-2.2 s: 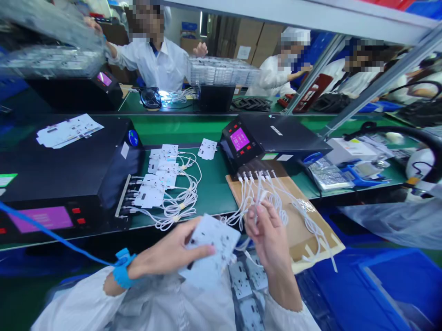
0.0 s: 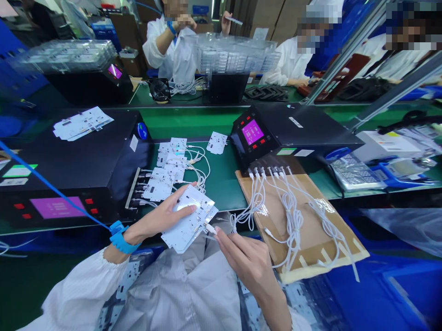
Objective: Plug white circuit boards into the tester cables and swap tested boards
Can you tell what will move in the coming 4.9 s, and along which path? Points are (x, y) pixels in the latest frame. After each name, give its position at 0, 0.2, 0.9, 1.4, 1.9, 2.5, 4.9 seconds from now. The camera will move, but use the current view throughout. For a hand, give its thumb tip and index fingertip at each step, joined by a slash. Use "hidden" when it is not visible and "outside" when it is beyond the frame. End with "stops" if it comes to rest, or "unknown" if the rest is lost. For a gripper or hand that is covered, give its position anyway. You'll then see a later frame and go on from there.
white circuit board: (192, 215) (193, 214) (200, 218) (211, 223) (214, 223) (220, 219) (226, 180)
white circuit board: (176, 241) (177, 239) (181, 243) (195, 247) (198, 249) hidden hidden
white tester cable: (250, 207) (251, 205) (255, 204) (255, 204) (255, 204) (255, 204) (218, 218)
left hand: (200, 205)/(194, 182) (201, 217)/(195, 181) (206, 230)/(207, 190) (217, 234)/(222, 200) (208, 231)/(221, 202) (208, 230)/(223, 203) unknown
right hand: (222, 238)/(217, 230) (221, 238)/(217, 225) (243, 226)/(239, 216) (219, 229)/(215, 219) (216, 225)/(213, 222) (214, 224)/(211, 220) (244, 181)/(238, 178)

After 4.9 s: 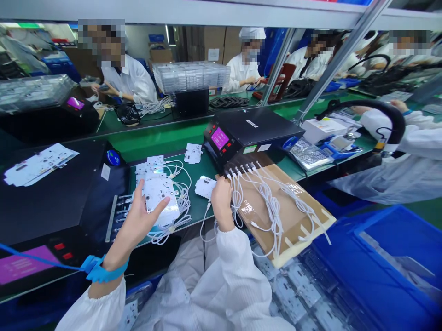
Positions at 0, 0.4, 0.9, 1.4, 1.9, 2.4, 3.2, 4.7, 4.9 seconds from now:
white circuit board: hidden (176, 217) (202, 226) (202, 228) (207, 227) (209, 227) (214, 221) (230, 233) (230, 234)
white tester cable: (206, 225) (209, 222) (243, 196) stops
white tester cable: (240, 202) (240, 202) (240, 202) (240, 202) (264, 197) (266, 202) (261, 202) (256, 194) (256, 194)
right hand: (223, 184)/(218, 182) (225, 202)/(216, 191) (290, 245)/(270, 232) (265, 232)/(258, 226) (282, 227)/(277, 227) (275, 211)/(271, 213) (249, 226)/(244, 225) (235, 213)/(230, 211) (235, 213)/(231, 213)

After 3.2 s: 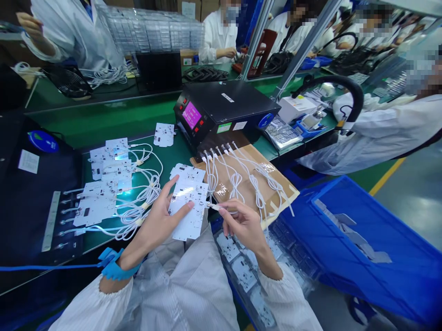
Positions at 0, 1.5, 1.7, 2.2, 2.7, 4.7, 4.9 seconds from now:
white circuit board: (188, 208) (204, 218) (204, 219) (205, 221) (211, 217) (222, 210) (222, 210)
white circuit board: (164, 134) (164, 134) (164, 134) (164, 134) (164, 134) hidden (162, 123)
white tester cable: (258, 195) (258, 195) (258, 195) (258, 195) (258, 195) (258, 195) (268, 197)
left hand: (194, 198)/(177, 175) (206, 212)/(204, 196) (207, 211)/(209, 198) (206, 214)/(207, 197) (205, 218)/(204, 206) unknown
right hand: (220, 211)/(216, 209) (206, 199)/(201, 196) (206, 199)/(202, 199) (204, 202)/(201, 201) (201, 213)/(201, 203) (272, 242)/(255, 230) (273, 237)/(263, 232)

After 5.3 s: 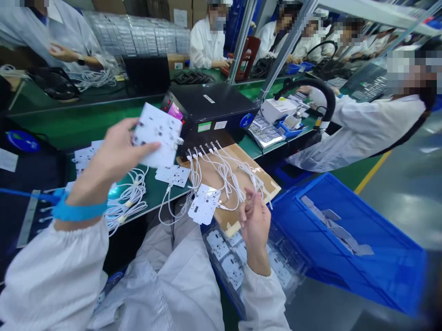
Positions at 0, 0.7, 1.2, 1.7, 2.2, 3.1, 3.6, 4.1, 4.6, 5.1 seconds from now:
white circuit board: (157, 136) (175, 186) (174, 192) (176, 197) (172, 195) (185, 214) (187, 216) (192, 212) (199, 204) (185, 191)
white tester cable: (238, 184) (206, 177) (194, 177) (199, 179) (207, 178) (226, 180) stops
left hand: (160, 147)/(152, 127) (176, 186)/(168, 164) (175, 193)/(171, 168) (178, 196)/(172, 174) (175, 192)/(170, 173) (193, 209)/(197, 193) (195, 215)/(197, 196) (201, 216)/(206, 197) (214, 217)/(213, 202) (199, 195)/(193, 181)
right hand: (255, 192)/(243, 191) (207, 200)/(201, 197) (205, 206)/(201, 209) (210, 206)/(206, 205) (226, 205)/(223, 211) (195, 196)/(190, 193) (195, 200)/(188, 198) (204, 200)/(198, 200) (218, 203)/(214, 201) (248, 191)/(248, 189)

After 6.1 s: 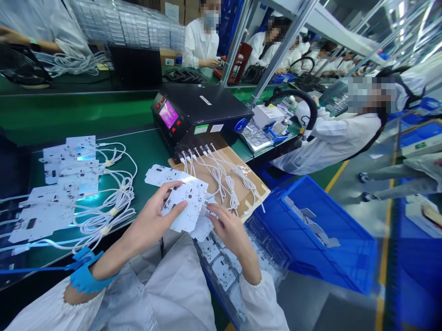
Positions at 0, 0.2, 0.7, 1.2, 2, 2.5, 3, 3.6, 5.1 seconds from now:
white circuit board: (185, 203) (194, 205) (197, 199) (195, 199) (198, 200) (208, 209) (216, 212) (219, 211) (204, 223)
white tester cable: (249, 185) (249, 185) (246, 191) (238, 188) (244, 194) stops
left hand: (191, 198)/(184, 184) (198, 199)/(189, 180) (202, 194)/(190, 179) (197, 195)/(189, 179) (200, 196)/(192, 181) (215, 197)/(208, 190) (231, 200)/(227, 195) (232, 203)/(231, 197) (239, 186)/(231, 183)
right hand: (214, 216)/(208, 209) (246, 217)/(243, 207) (240, 205)/(233, 198) (225, 207)/(219, 200) (249, 216)/(254, 218) (270, 186)/(263, 185) (225, 189)/(222, 186) (227, 189)/(224, 187) (264, 208)/(257, 198)

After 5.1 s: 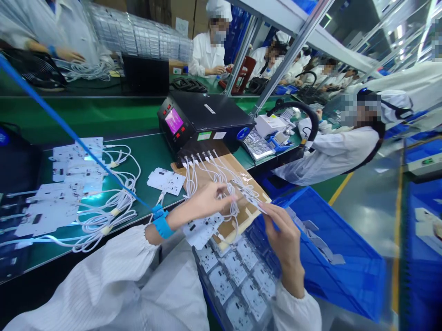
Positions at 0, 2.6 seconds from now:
left hand: (240, 193)/(233, 189) outside
right hand: (264, 216)/(257, 206) (164, 229)/(170, 228)

